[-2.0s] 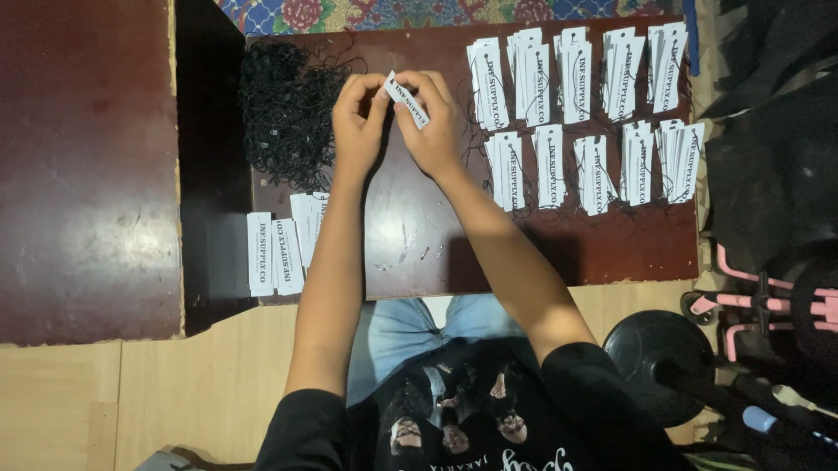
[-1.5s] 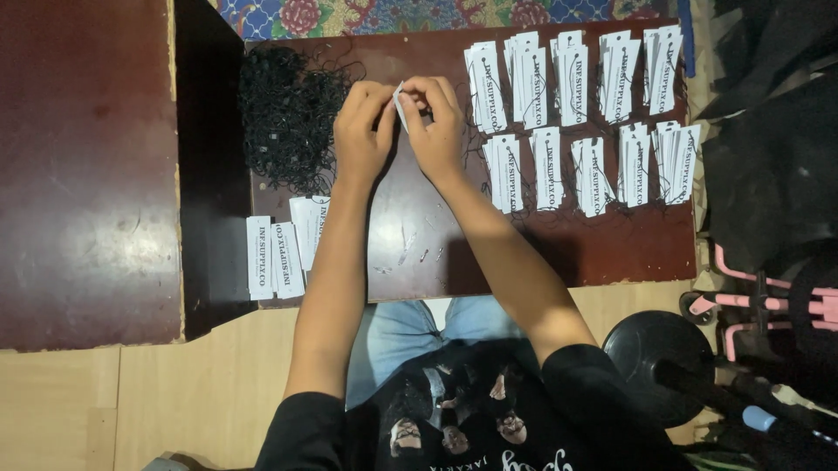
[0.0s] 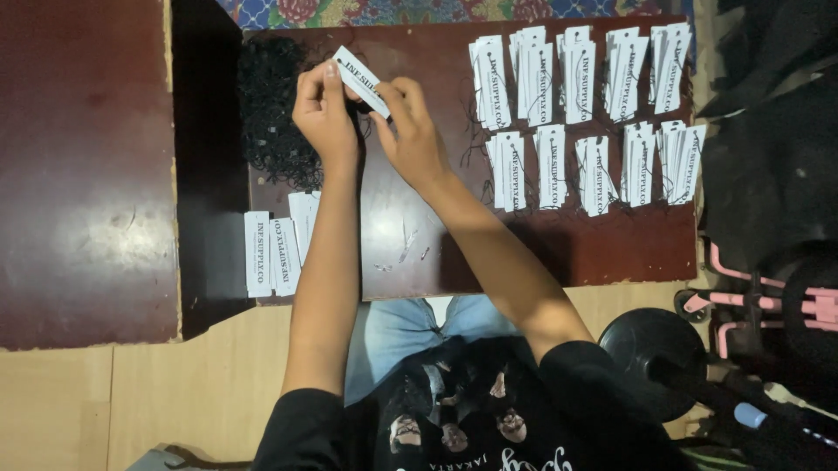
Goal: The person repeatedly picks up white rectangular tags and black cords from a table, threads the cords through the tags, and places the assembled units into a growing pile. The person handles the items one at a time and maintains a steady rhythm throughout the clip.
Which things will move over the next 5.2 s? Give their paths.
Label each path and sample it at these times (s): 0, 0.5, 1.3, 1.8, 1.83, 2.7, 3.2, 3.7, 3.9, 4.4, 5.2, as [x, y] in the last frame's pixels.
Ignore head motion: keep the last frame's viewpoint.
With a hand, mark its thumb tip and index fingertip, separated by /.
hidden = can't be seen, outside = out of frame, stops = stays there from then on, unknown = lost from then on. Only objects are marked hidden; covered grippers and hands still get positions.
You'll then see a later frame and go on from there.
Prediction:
white printed tag: [364, 82] [363, 83] [611, 167] [603, 176] stops
thin black cord: hidden hidden hidden hidden hidden [366, 118] [375, 92] [399, 107] [394, 110] [405, 88] [409, 86]
left hand: [329, 69]/[343, 73] [325, 72]/[340, 80] [328, 69]/[364, 85] [340, 66]/[367, 86] [340, 65]/[367, 85] [276, 81]/[321, 101] [356, 66]/[370, 79] [352, 68]/[342, 109] [343, 66]/[340, 91] [403, 97]/[415, 71] [405, 93]/[408, 81]
right hand: [374, 112]/[378, 87] [379, 112]/[380, 96] [604, 187]/[617, 177] [595, 199]/[606, 192] [595, 199]/[606, 193] [386, 133]/[379, 116] [385, 102]/[382, 97] [461, 86]/[454, 71] [442, 87]/[439, 77] [413, 90]/[407, 82] [411, 86]/[413, 92]

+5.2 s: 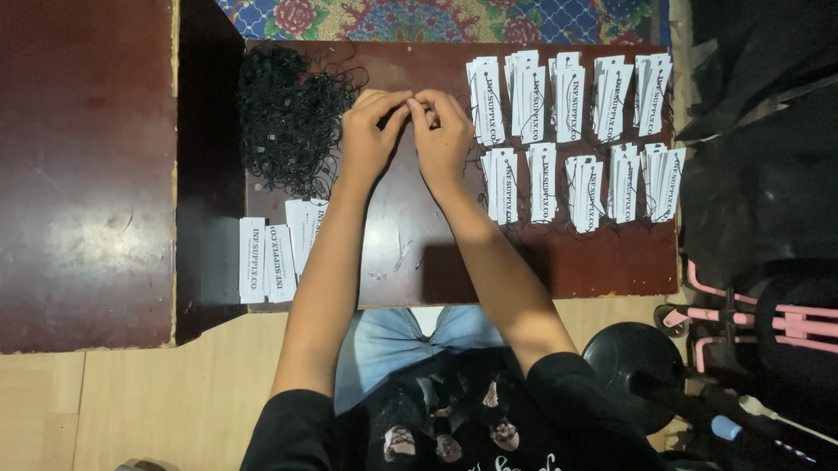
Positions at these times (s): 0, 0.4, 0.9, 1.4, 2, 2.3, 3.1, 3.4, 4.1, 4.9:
white printed tag: hidden [320, 229] [320, 229] [320, 229] [320, 229] [331, 196] [396, 63] [403, 81] [402, 88] [431, 99]
thin black cord: [411, 99] [399, 100] [408, 113] [407, 112] hidden hidden [384, 96] [393, 94] [394, 83] [420, 96]
left hand: [407, 106]/[410, 95] [400, 103]/[405, 100] [401, 107]/[402, 120] [399, 107]/[400, 119] [410, 107]/[406, 117] [409, 107]/[405, 117] [378, 95]/[386, 96] [383, 90]/[391, 95] [394, 80]/[402, 83] [422, 98]/[426, 96]
right hand: [413, 100]/[414, 106] [398, 108]/[399, 100] [331, 199]/[323, 209] [324, 234]/[321, 198] [309, 253]/[324, 215] [317, 243]/[328, 236] [416, 99]/[413, 102] [415, 115]/[413, 127] [420, 123]/[409, 86] [429, 104]/[436, 88]

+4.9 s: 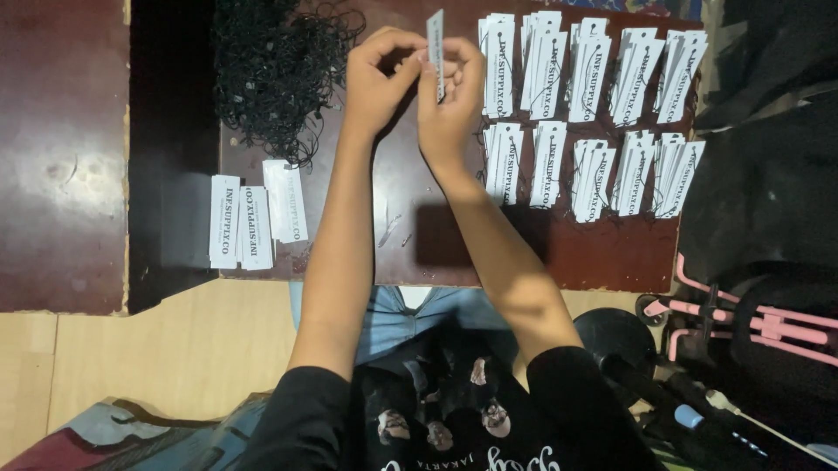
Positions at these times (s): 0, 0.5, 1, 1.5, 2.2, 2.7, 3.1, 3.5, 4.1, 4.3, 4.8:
white printed tag: [436, 56] [436, 66] [435, 65] [437, 69] [405, 61] [383, 51] [399, 54] [514, 129] [602, 182] [595, 183] [593, 181]
thin black cord: [423, 51] [422, 47] [420, 45] [424, 49] [395, 33] hidden hidden hidden hidden hidden hidden
left hand: [425, 54]/[429, 52] [422, 49]/[428, 44] [419, 44]/[427, 41] [422, 54]/[434, 50] [383, 28]/[392, 37] [347, 18]/[361, 36] [363, 19]/[378, 42] [373, 14]/[398, 21] [371, 16]/[396, 23] [370, 15]/[395, 22] [338, 13]/[372, 23]
right hand: [432, 62]/[441, 44] [440, 77]/[432, 37] [444, 65]/[432, 40] [434, 61]/[431, 47] [415, 98]/[407, 103] [395, 97]/[402, 83] [405, 82]/[409, 63] [508, 157]/[523, 148] [590, 207]/[602, 199] [587, 205]/[599, 198] [568, 178]/[588, 168]

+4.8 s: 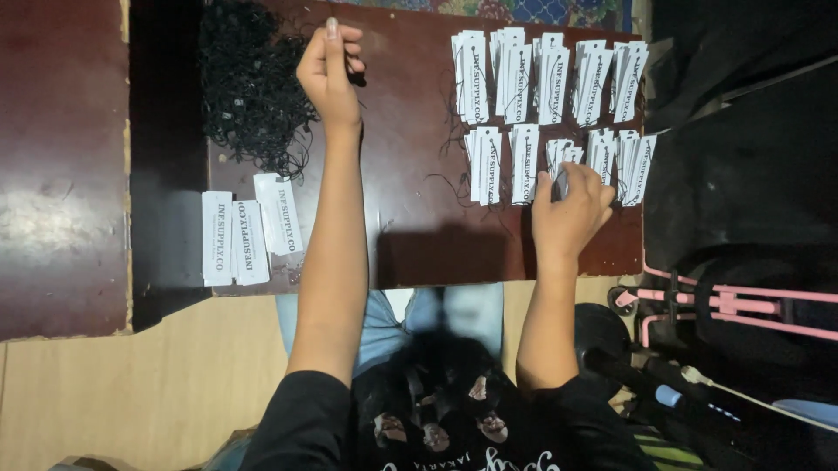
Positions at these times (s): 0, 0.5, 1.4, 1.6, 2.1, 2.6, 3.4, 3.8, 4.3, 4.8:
thin black cord: hidden hidden hidden hidden hidden hidden [350, 93] [408, 64] [381, 72] [406, 72]
left hand: [329, 31]/[359, 40] [328, 29]/[359, 39] [328, 29]/[359, 38] [327, 29]/[358, 38] [328, 29]/[359, 38] [322, 28]/[352, 39] [291, 41]/[329, 57] [402, 59]/[387, 93] [334, 34]/[348, 41] [384, 52]/[389, 52]
right hand: [546, 174]/[563, 165] [553, 182]/[565, 175] [575, 158]/[585, 153] [566, 158]/[579, 150] [566, 164]/[572, 160] [490, 149]/[491, 142] [363, 95]/[361, 98] [411, 71]/[407, 66] [410, 74]/[404, 64] [428, 70]/[422, 59]

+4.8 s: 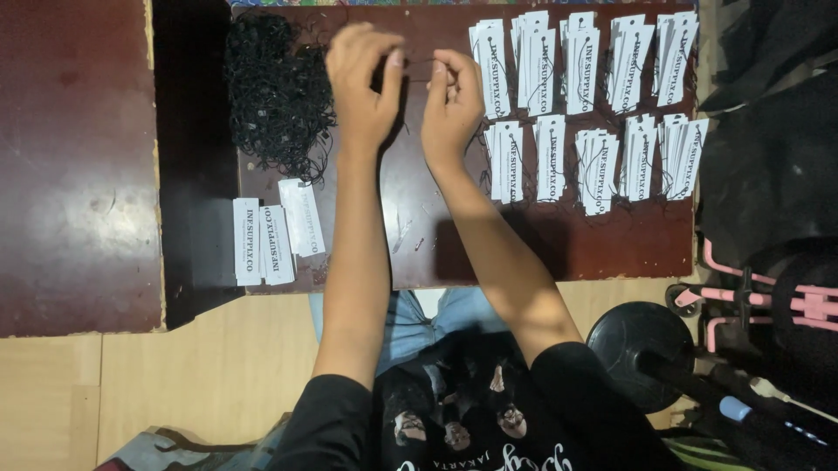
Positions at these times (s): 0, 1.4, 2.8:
thin black cord: [418, 71] [424, 54] [441, 57]
left hand: [393, 53]/[399, 52] [308, 49]/[328, 44] [435, 64]/[447, 72]
right hand: [442, 67]/[435, 56] [527, 66]/[530, 52] [452, 60]/[446, 53]

